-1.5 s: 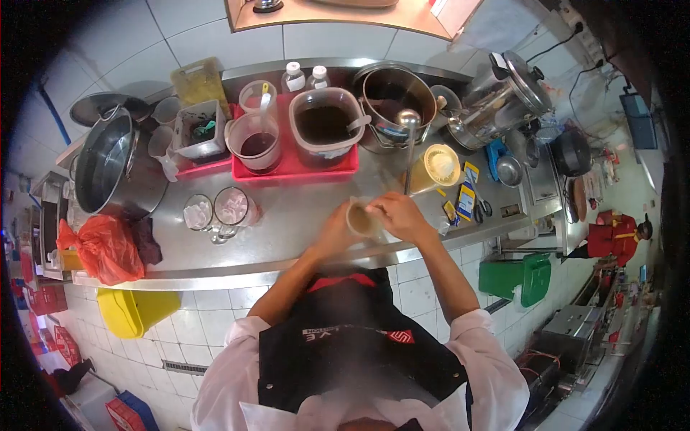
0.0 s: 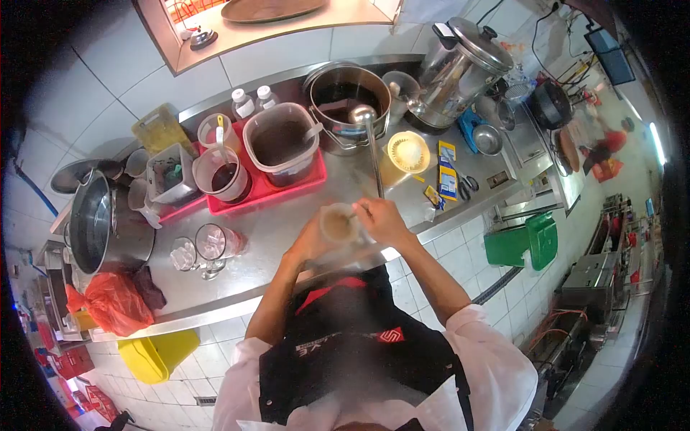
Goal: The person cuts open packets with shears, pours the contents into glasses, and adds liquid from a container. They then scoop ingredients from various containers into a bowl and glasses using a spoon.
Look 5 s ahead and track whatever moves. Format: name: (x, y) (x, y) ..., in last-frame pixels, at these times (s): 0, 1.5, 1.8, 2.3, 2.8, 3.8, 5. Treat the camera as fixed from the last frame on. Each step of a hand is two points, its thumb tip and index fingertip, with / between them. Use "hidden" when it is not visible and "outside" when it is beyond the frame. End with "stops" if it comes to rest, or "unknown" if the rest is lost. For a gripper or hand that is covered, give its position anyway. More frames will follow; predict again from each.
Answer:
left hand: (345, 244)/(341, 209) (357, 243)/(348, 219) (356, 243)/(346, 221) (347, 242)/(338, 220) (351, 243)/(341, 220) (356, 243)/(348, 216) (355, 242)/(343, 211)
right hand: (355, 208)/(357, 210) (337, 217)/(335, 212) (336, 222)/(335, 216) (332, 223)/(333, 219) (333, 224)/(334, 219) (337, 221)/(340, 219) (341, 217)/(343, 215)

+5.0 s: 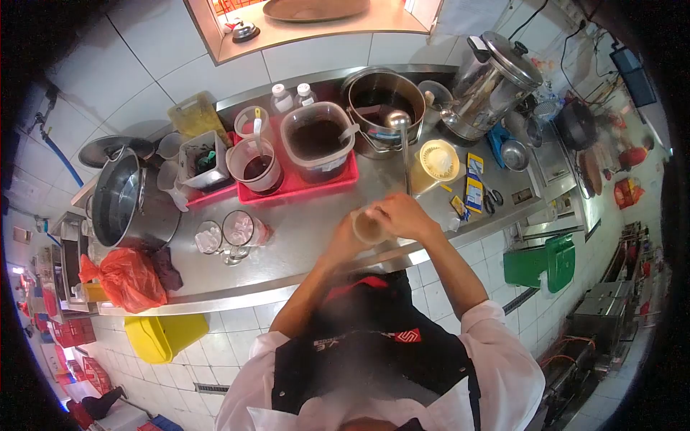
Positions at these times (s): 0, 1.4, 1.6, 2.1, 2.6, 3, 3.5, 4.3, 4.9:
small plastic measuring cup: (368, 225) (369, 227) (370, 225) (370, 223) (360, 208) stops
left hand: (381, 243)/(372, 212) (382, 239)/(379, 216) (383, 238)/(379, 215) (383, 243)/(377, 215) (376, 226)/(367, 207) (371, 271)/(352, 255) (426, 290)/(420, 286) (466, 185)/(463, 179) (474, 199)/(470, 193)
right hand: (370, 216)/(373, 215) (367, 218)/(369, 218) (372, 220)/(376, 220) (383, 230)/(385, 226) (388, 222)/(401, 200) (421, 292)/(417, 285) (407, 319)/(407, 318) (414, 342)/(409, 344) (474, 283)/(471, 283)

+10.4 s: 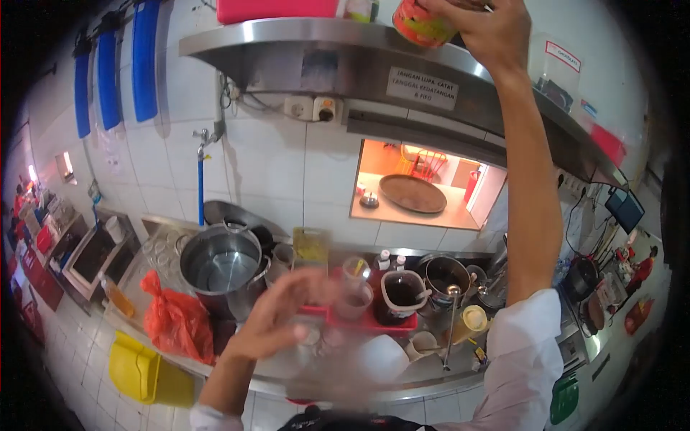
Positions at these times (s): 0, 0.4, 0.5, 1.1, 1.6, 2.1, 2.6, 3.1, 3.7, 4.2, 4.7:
can of lychees: (425, 19) (321, 373) (311, 391) (277, 375) (266, 360) stops
round pull-tab can lid: hidden (319, 373) (310, 390) (276, 375) (274, 368) (272, 362) stops
left hand: (309, 335)/(317, 269) (343, 383)/(296, 358) (329, 396)/(291, 379) (290, 385)/(268, 362) (262, 374)/(265, 351) (265, 367)/(272, 352) (265, 365)/(272, 352) (273, 370)/(267, 348) (270, 365)/(277, 349) (274, 372)/(265, 341) (279, 375)/(273, 346)
right hand: outside (322, 393)/(342, 383) (312, 407)/(328, 397) (276, 385)/(277, 370) (267, 368)/(267, 346) (263, 372)/(276, 349) (268, 366)/(273, 360) (264, 364)/(268, 362) (266, 363)/(270, 357) (265, 362)/(266, 353) (273, 372)/(270, 355)

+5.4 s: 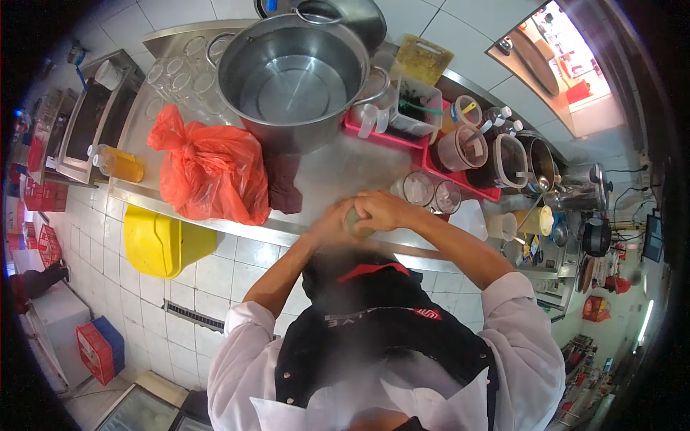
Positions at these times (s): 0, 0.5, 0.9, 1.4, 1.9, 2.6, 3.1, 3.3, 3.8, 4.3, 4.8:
can of lychees: (357, 222) (360, 222) (359, 224) (358, 219) (359, 218) (363, 215) (364, 216) (364, 216) (363, 217) (360, 225) (426, 264)
round pull-tab can lid: (357, 222) (360, 222) (359, 224) (358, 219) (359, 218) (362, 222) (376, 240) (382, 238) (400, 238) (410, 249) hidden
left hand: (365, 236)/(364, 202) (359, 237)/(365, 205) (372, 240)/(356, 199) (374, 234)/(360, 198) (368, 231)/(360, 199) (373, 231)/(363, 198) (374, 225)/(363, 197) (375, 226)/(363, 198) (375, 238)/(365, 199) (376, 240)/(361, 205) (436, 280)/(427, 240)
right hand: (359, 230)/(368, 214) (350, 204)/(354, 207) (354, 218)/(366, 209) (361, 235)/(368, 209) (362, 234)/(368, 211) (362, 235)/(369, 223) (375, 257)/(382, 258) (388, 249)/(394, 253) (413, 237)/(412, 242) (419, 246)/(417, 245) (421, 233)/(419, 238)

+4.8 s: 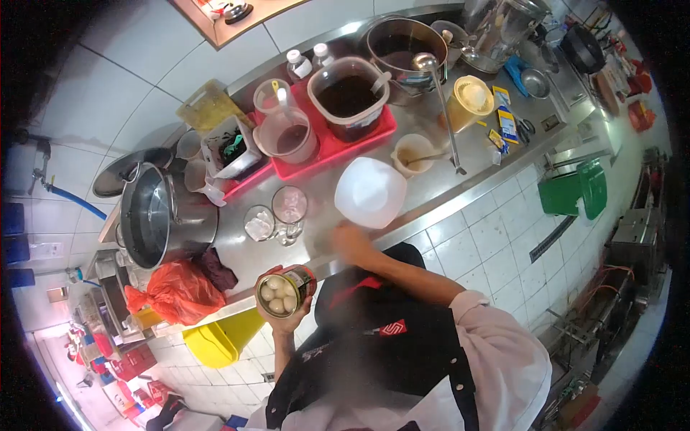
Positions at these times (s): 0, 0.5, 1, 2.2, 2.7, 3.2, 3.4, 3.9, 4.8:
long metal spoon: (427, 158) (427, 158) (429, 156) (443, 117) (271, 34) (245, 76) (250, 75) (242, 93) (249, 85)
can of lychees: (282, 293) (341, 257) (377, 197) (240, 167) (220, 105) (233, 98) (238, 96) (241, 100) (245, 97)
left hand: (312, 297)/(271, 272) (376, 267)/(333, 234) (400, 212)/(366, 180) (270, 178)/(226, 148) (240, 118)/(214, 94) (248, 109)/(227, 91) (252, 109)/(233, 91) (251, 113)/(236, 97) (251, 113)/(239, 96)
right hand: (327, 235)/(336, 236) (351, 238)/(356, 233) (435, 153)/(438, 154) (484, 112)/(480, 129) (304, 18)/(308, 29) (263, 79)/(265, 73) (266, 80)/(268, 74) (260, 96)/(265, 91) (261, 96)/(264, 92)

